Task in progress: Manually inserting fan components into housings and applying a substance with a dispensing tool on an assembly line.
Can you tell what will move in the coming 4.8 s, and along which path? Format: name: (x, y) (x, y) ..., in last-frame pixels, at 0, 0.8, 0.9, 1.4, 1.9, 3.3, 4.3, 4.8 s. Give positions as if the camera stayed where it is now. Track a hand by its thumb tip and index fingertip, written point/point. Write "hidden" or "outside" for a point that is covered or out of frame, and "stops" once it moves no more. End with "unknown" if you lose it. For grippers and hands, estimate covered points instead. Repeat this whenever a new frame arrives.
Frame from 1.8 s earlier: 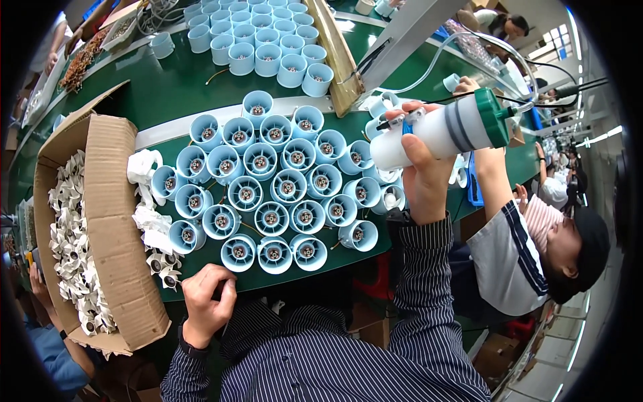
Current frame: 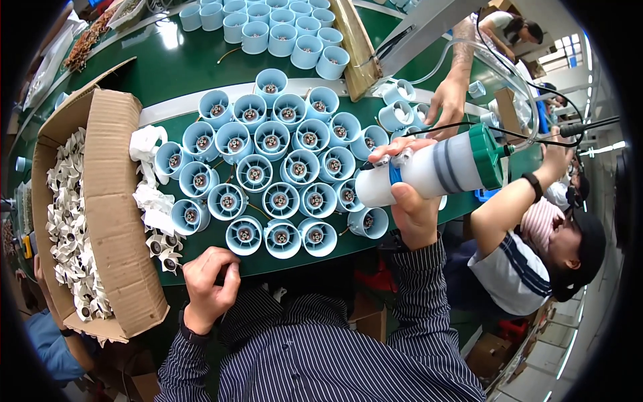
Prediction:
white glue dispenser with green cap: (430, 169) (452, 210) (450, 211) (449, 210) (442, 183) (418, 130) (440, 125) (414, 86)
right hand: (392, 193)/(404, 147) (420, 232)/(435, 183) (418, 232)/(434, 186) (417, 231)/(433, 186) (404, 206)/(421, 153) (375, 152)/(392, 103) (398, 141)/(414, 94) (372, 99)/(389, 66)

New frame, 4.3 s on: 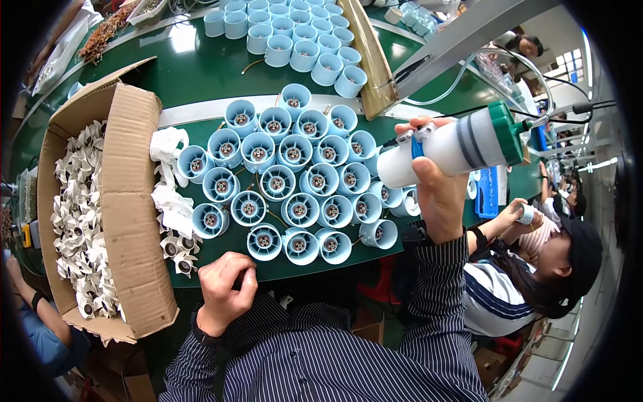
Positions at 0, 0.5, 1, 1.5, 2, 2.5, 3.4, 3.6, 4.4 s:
white glue dispenser with green cap: (449, 148) (427, 111) (423, 113) (452, 120) (464, 151) (463, 164) (457, 150) (455, 150) (461, 131)
left hand: (248, 269)/(249, 267) (249, 270)/(249, 268) (249, 271)/(249, 269) (248, 270)/(249, 267) (368, 300)/(373, 288) (409, 270)/(410, 243) (426, 279)/(416, 269) (429, 277)/(417, 270) (288, 298)/(292, 288)
right hand: (413, 161)/(427, 119) (389, 121)/(405, 91) (387, 121)/(402, 93) (414, 123)/(429, 89) (419, 160)/(434, 114) (424, 171)/(432, 125) (405, 153)/(432, 124) (402, 153)/(428, 127) (422, 136)/(437, 104)

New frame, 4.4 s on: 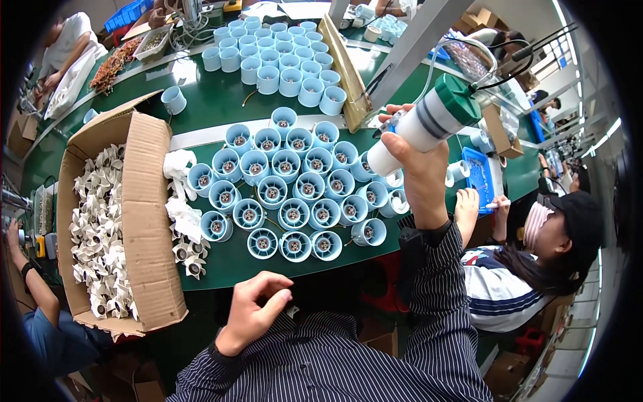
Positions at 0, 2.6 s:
white glue dispenser with green cap: (424, 125) (368, 120)
right hand: (387, 134)/(401, 106) (335, 136)/(344, 103)

